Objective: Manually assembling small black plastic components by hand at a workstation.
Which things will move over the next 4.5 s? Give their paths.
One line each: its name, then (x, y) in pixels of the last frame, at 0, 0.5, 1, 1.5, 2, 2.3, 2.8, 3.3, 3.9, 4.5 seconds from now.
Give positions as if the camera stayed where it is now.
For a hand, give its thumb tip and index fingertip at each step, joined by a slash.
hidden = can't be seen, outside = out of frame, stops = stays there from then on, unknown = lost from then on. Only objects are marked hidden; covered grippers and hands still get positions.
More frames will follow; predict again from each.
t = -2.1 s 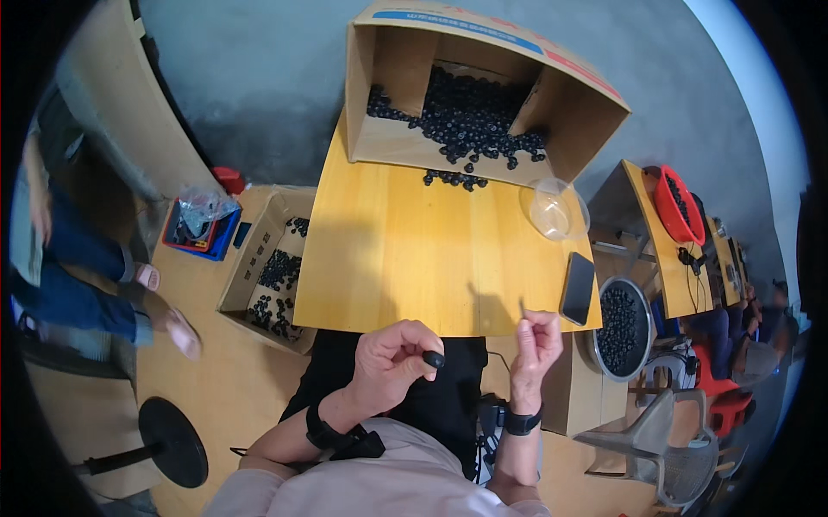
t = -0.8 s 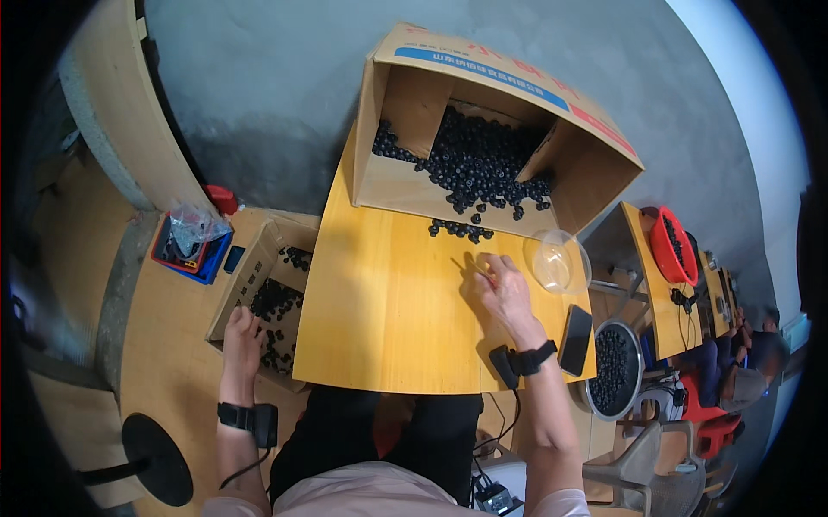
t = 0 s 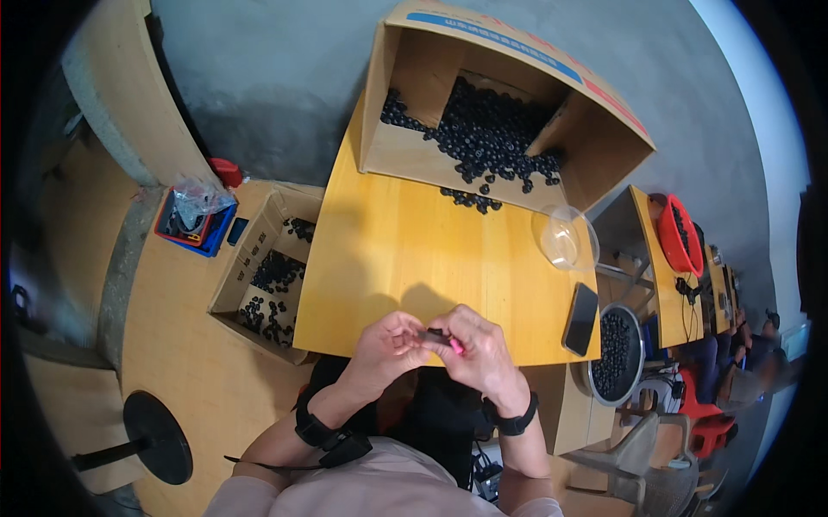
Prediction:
small pink-handled knife: (452, 343) (480, 391) (495, 393) (486, 397) (470, 413) (471, 415) (471, 415) (538, 349) (461, 316) (391, 371)
small black plastic cap: (432, 335) (450, 381) (453, 388) (445, 385) (451, 394) (451, 395) (452, 397) (427, 398) (310, 317) hidden
left hand: (424, 347)/(422, 333) (441, 383)/(455, 376) (453, 391)/(456, 381) (445, 390)/(447, 382) (453, 401)/(451, 390) unknown
right hand: (436, 338)/(439, 326) (446, 388)/(447, 367) (455, 385)/(457, 381) (487, 396)/(491, 384) (460, 411)/(470, 406) (460, 414)/(470, 409) (460, 413)/(470, 408) (540, 353)/(540, 352) (457, 316)/(458, 315) (382, 357)/(359, 339)

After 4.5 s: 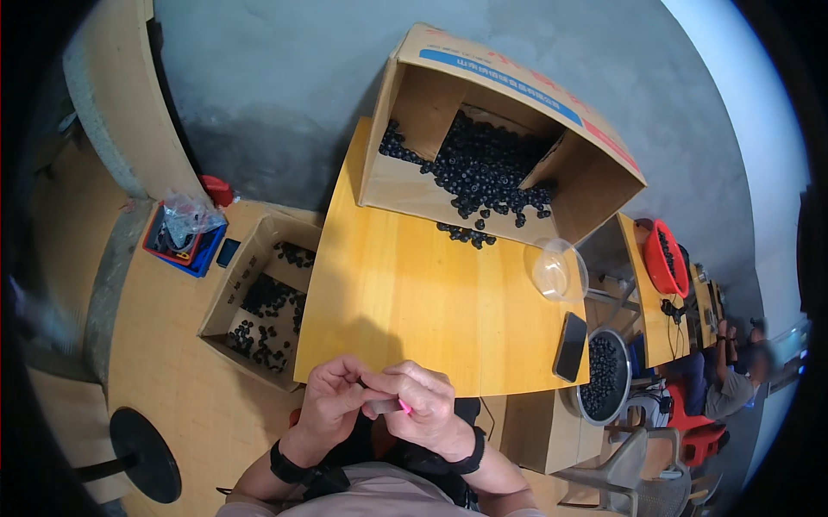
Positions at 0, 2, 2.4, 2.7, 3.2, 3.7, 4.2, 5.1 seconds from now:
small pink-handled knife: (399, 406) (513, 323) stops
heap of black plastic caps: (481, 172) (477, 168) (474, 182) (475, 206) (464, 243) (459, 259) stops
left hand: (368, 387)/(370, 378) (488, 160)/(461, 124) (481, 171)/(464, 141) (484, 186)/(472, 161) (470, 221)/(459, 195) (466, 256)/(451, 223) (431, 160)/(406, 143) (467, 212)/(453, 195)
right hand: (389, 393)/(367, 376) (490, 149)/(517, 141) (481, 167)/(497, 155) (483, 192)/(490, 176) (473, 229)/(479, 206) (464, 260)/(473, 231) (540, 193)/(553, 190) (471, 215)/(481, 207)

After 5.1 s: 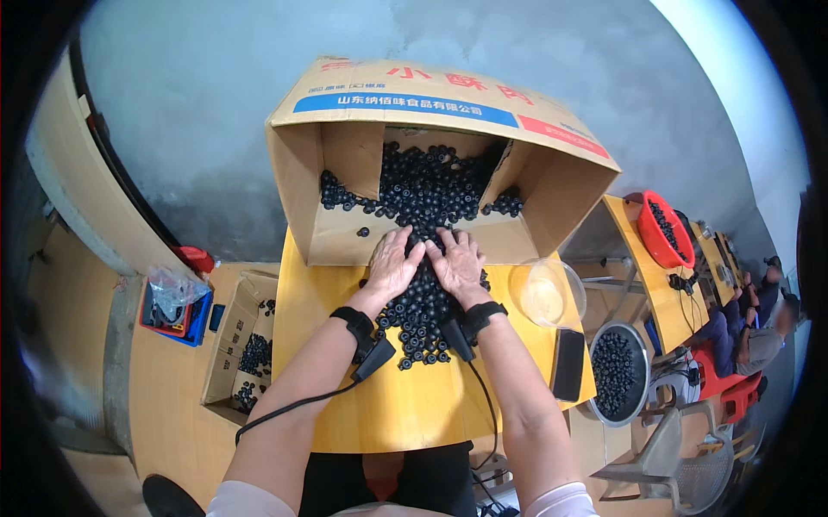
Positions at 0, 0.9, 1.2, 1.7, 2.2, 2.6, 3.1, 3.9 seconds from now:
small pink-handled knife: (501, 345) (501, 345) (501, 345) (500, 343) (499, 341) (509, 345) (442, 396) (466, 490)
heap of black plastic caps: (424, 300) (424, 311) (435, 313) (432, 324) stops
small black plastic cap: hidden hidden hidden hidden hidden (396, 401) (401, 487) (409, 507)
left hand: (422, 244)/(407, 227) (383, 297)/(361, 273) (413, 316)/(391, 288) (404, 382)/(389, 345) (406, 385)/(407, 372) (401, 406)/(394, 398) (409, 495)/(397, 482) (417, 509)/(406, 501)
right hand: (428, 245)/(441, 231) (462, 315)/(485, 293) (458, 332)/(479, 303) (487, 346)/(496, 329) (499, 352)/(506, 349) (508, 361)/(512, 360) (429, 411)/(442, 404) (412, 511)/(422, 507)

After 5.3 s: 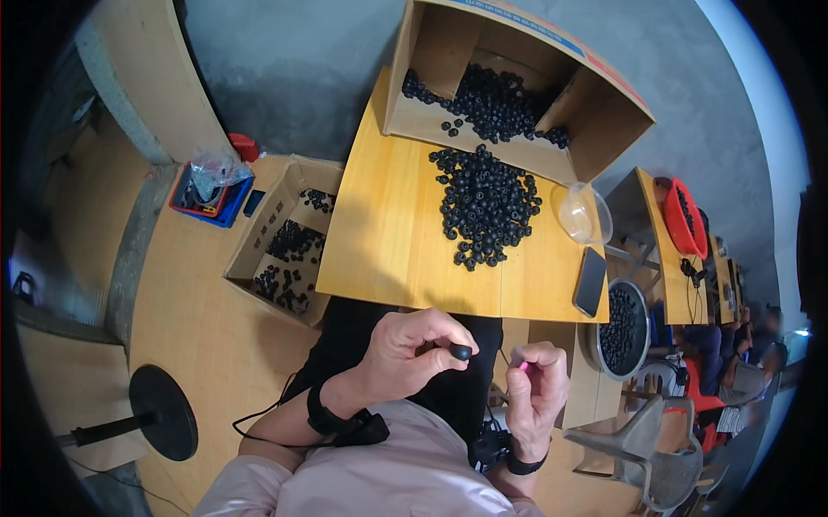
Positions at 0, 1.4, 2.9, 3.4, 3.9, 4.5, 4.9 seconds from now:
small pink-handled knife: (523, 364) (485, 377) (495, 285) (492, 277) (506, 338) (518, 342) (519, 343)
small black plastic cap: (461, 352) (468, 359) (291, 245) hidden hidden hidden hidden
small black plastic cap: hidden hidden hidden (480, 260) (475, 333) (464, 337) (468, 339)
left hand: (464, 357)/(460, 347) (464, 361)/(468, 355) (293, 250)/(288, 241) (383, 266)/(385, 257) (474, 337)/(475, 323) (467, 345)/(464, 333) (468, 343)/(476, 332)
right hand: (508, 368)/(521, 359) (468, 378)/(491, 367) (483, 277)/(488, 271) (476, 269)/(483, 259) (469, 340)/(485, 321) (486, 333)/(494, 326) (524, 341)/(519, 319)

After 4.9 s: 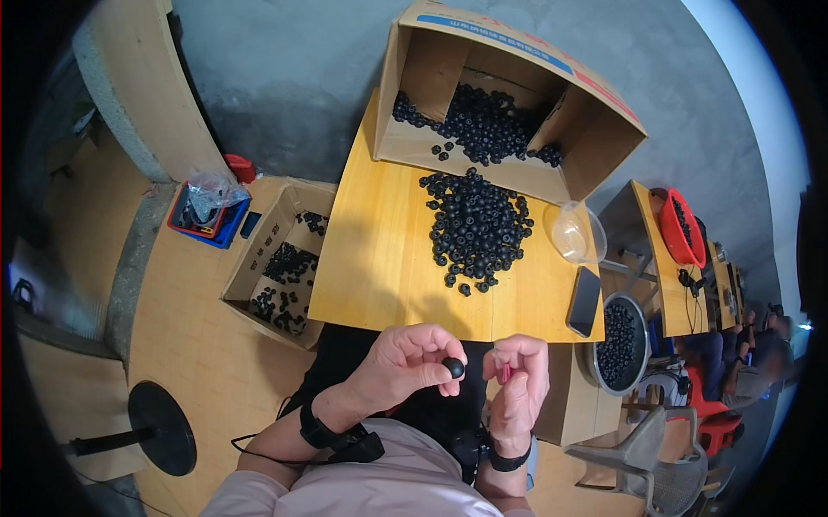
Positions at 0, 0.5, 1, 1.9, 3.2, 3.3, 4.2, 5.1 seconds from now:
small pink-handled knife: (505, 372) (477, 390) (474, 392) (462, 373) (488, 303) (495, 311) (477, 386) (461, 387)
small black plastic cap: (453, 368) (459, 373) (457, 377) (426, 365) (350, 323) (290, 272) hidden hidden
small black plastic cap: (464, 290) (464, 290) (464, 290) (464, 290) (478, 292) (476, 296) (442, 369) (447, 370)
left hand: (453, 373)/(461, 361) (458, 377)/(465, 366) (457, 382)/(462, 371) (428, 367)/(432, 360) (349, 327)/(351, 318) (289, 282)/(291, 267) (436, 371)/(444, 363) (444, 370)/(443, 365)
right hand: (509, 371)/(505, 348) (468, 388)/(482, 381) (464, 390)/(478, 382) (423, 366)/(435, 350) (471, 295)/(477, 292) (472, 301)/(478, 295) (438, 374)/(448, 361) (449, 389)/(467, 383)

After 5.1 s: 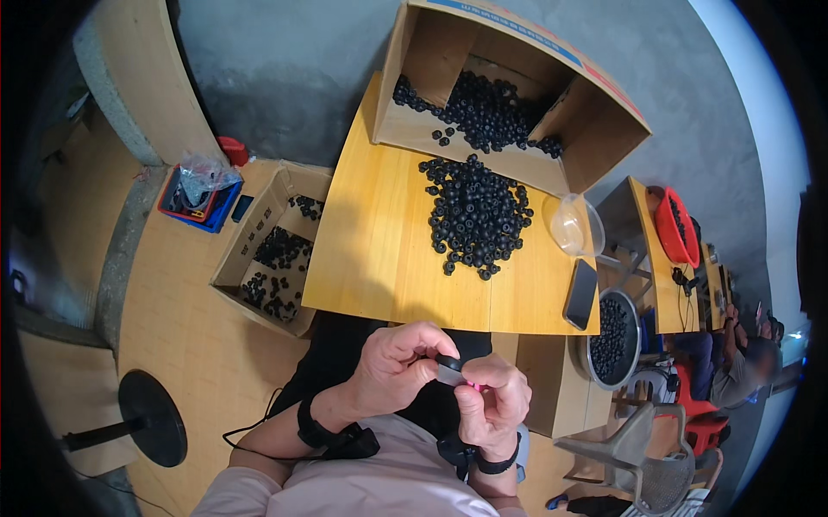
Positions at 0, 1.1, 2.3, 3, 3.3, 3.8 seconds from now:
small pink-handled knife: (464, 381) (464, 325) (505, 360) (473, 374) (473, 376) hidden
small black plastic cap: (449, 363) (407, 348) hidden hidden hidden hidden
left hand: (446, 363)/(445, 358) (409, 356)/(409, 343) (457, 363)/(460, 359) (460, 362)/(457, 356) (463, 366)/(462, 359) (458, 372)/(454, 370)
right hand: (452, 383)/(471, 376) (453, 328)/(458, 322) (452, 368)/(465, 354) (465, 373)/(482, 368) (463, 374)/(482, 371) (488, 350)/(496, 358)

